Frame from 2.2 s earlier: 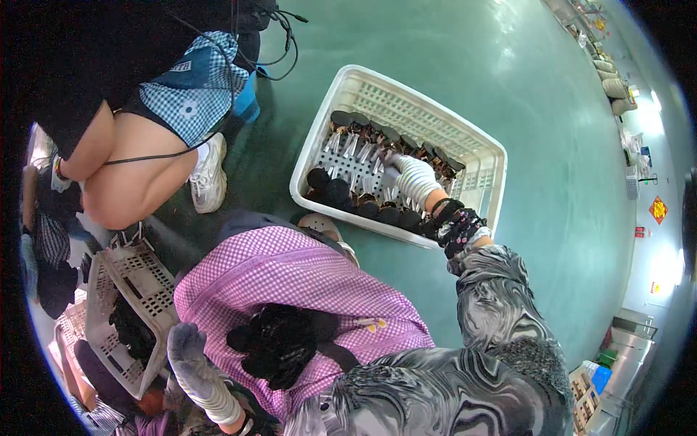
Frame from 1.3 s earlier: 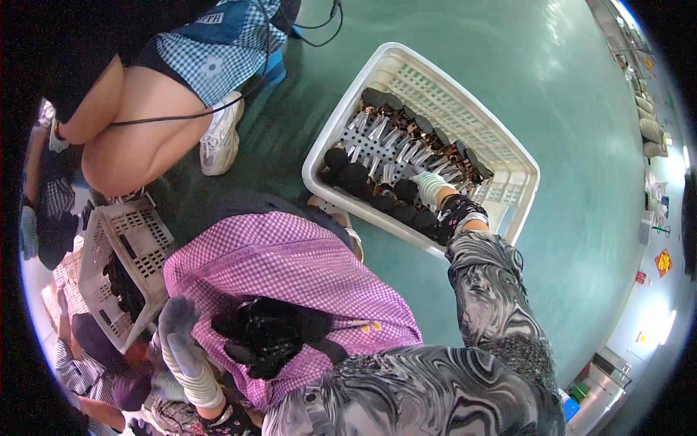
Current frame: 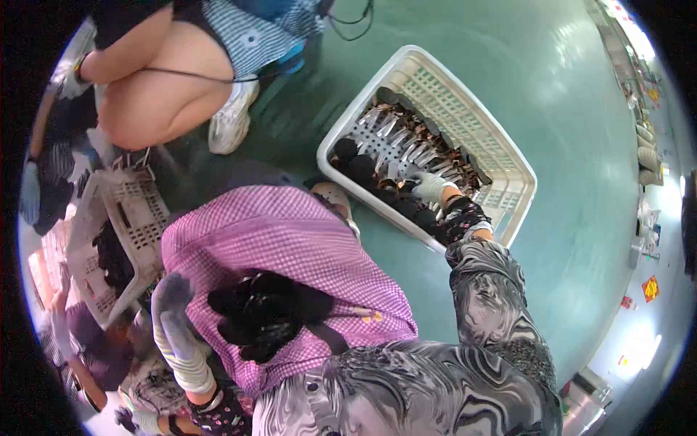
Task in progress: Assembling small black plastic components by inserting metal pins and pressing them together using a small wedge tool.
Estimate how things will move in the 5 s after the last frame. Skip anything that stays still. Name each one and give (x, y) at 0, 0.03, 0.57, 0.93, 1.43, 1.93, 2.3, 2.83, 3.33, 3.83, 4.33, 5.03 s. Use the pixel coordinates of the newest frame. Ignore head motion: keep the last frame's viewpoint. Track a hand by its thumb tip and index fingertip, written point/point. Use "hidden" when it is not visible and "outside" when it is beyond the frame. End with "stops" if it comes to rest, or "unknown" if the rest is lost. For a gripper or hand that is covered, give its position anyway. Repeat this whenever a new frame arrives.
copper-colored metal spring clip: hidden hidden hidden (174, 279) (174, 279) (188, 267) (177, 273) (211, 374) (270, 337) (258, 348) (226, 381) (235, 375)
round black plastic disc: hidden hidden hidden hidden hidden hidden hidden hidden hidden (258, 339) (208, 334) (208, 333)
left hand: (167, 315)/(173, 283) (168, 316)/(172, 286) (248, 337)/(230, 302) (272, 324)/(236, 287) (189, 261)/(178, 258) (200, 260)/(194, 262) (186, 280)/(182, 276) (216, 354)/(211, 335) (258, 327)/(244, 313) (273, 348)/(259, 333) (168, 328)/(203, 285) (165, 325)/(205, 285)
right hand: (417, 191)/(416, 180) (416, 191)/(414, 180) (435, 144)/(435, 127) (387, 164)/(375, 134) (298, 231)/(288, 191) (271, 224)/(275, 190) (269, 237)/(262, 195) (260, 350)/(220, 348) (302, 318)/(286, 309) (306, 335)/(295, 299) (289, 398)/(251, 357) (271, 383)/(275, 373)

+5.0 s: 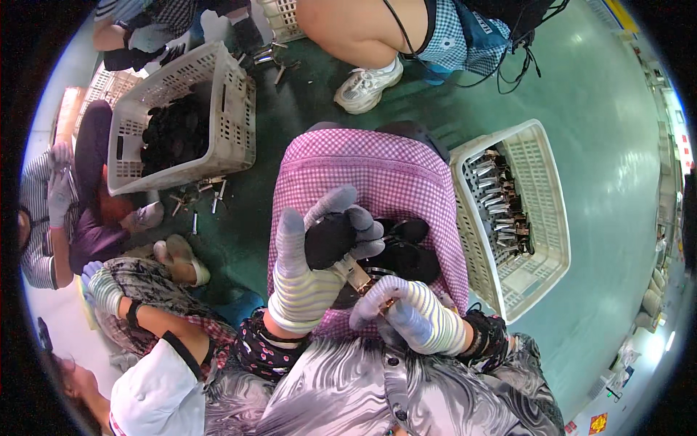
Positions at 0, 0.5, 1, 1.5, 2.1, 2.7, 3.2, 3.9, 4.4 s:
copper-colored metal spring clip: (368, 289) (358, 275) (330, 262) (550, 233) hidden hidden hidden hidden hidden
round black plastic disc: (329, 241) (346, 263) (368, 253) (550, 225) (482, 236) (478, 237) (479, 240) hidden hidden
left hand: (279, 209)/(351, 195) (306, 233)/(379, 231) (341, 240)/(360, 221) (256, 197)/(286, 161) (273, 212)/(292, 174) (302, 213)/(317, 180) (298, 212)/(310, 184) (369, 226)/(376, 192) (353, 228)/(358, 195)
right hand: (398, 309)/(366, 312) (372, 272)/(372, 317) (369, 285)/(348, 286) (537, 236)/(535, 233) (482, 253)/(488, 243) (478, 248)/(480, 235) (483, 245)/(486, 234) (487, 232)/(488, 224) (529, 215)/(538, 210)

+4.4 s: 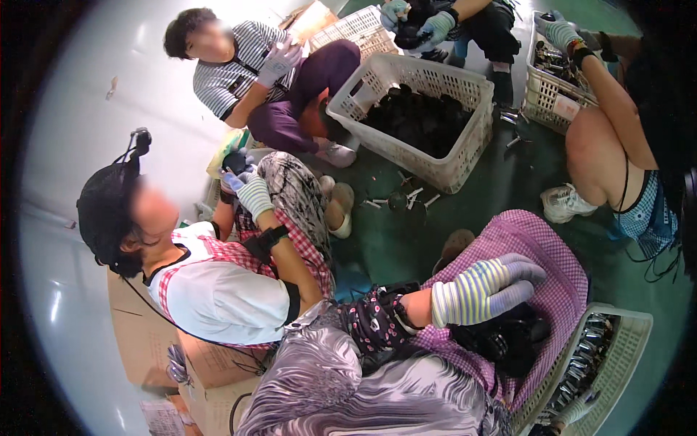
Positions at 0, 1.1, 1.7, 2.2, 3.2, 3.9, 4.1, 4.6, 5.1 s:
copper-colored metal spring clip: (427, 206) (427, 206) (442, 193) (547, 224) (556, 387) (556, 384) (597, 375) (533, 330) (531, 321)
round black plastic disc: hidden hidden hidden hidden (510, 274) (504, 279) (511, 281) (521, 277) (530, 278)
left hand: (529, 291)/(543, 275) (442, 217)/(434, 208) (439, 226)/(433, 223) (483, 253)/(488, 243) (479, 299)/(492, 296) (506, 256)/(521, 257) (506, 244)/(536, 259) (527, 265)/(527, 260) (535, 250)/(547, 247)
right hand: (592, 388)/(599, 389) (599, 308)/(610, 285) (597, 299)/(610, 280) (591, 310)/(578, 284) (519, 388)/(526, 384) (528, 390)/(538, 389) (578, 387)/(585, 382) (507, 367)/(505, 347) (519, 349)/(498, 351)

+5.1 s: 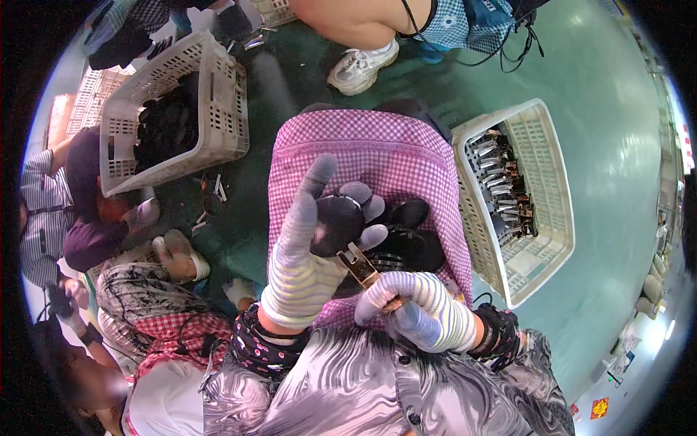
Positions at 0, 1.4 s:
copper-colored metal spring clip: (371, 279) (359, 248)
left hand: (306, 197)/(335, 165) (316, 215)/(348, 190)
right hand: (390, 311)/(373, 317) (383, 261)/(357, 275)

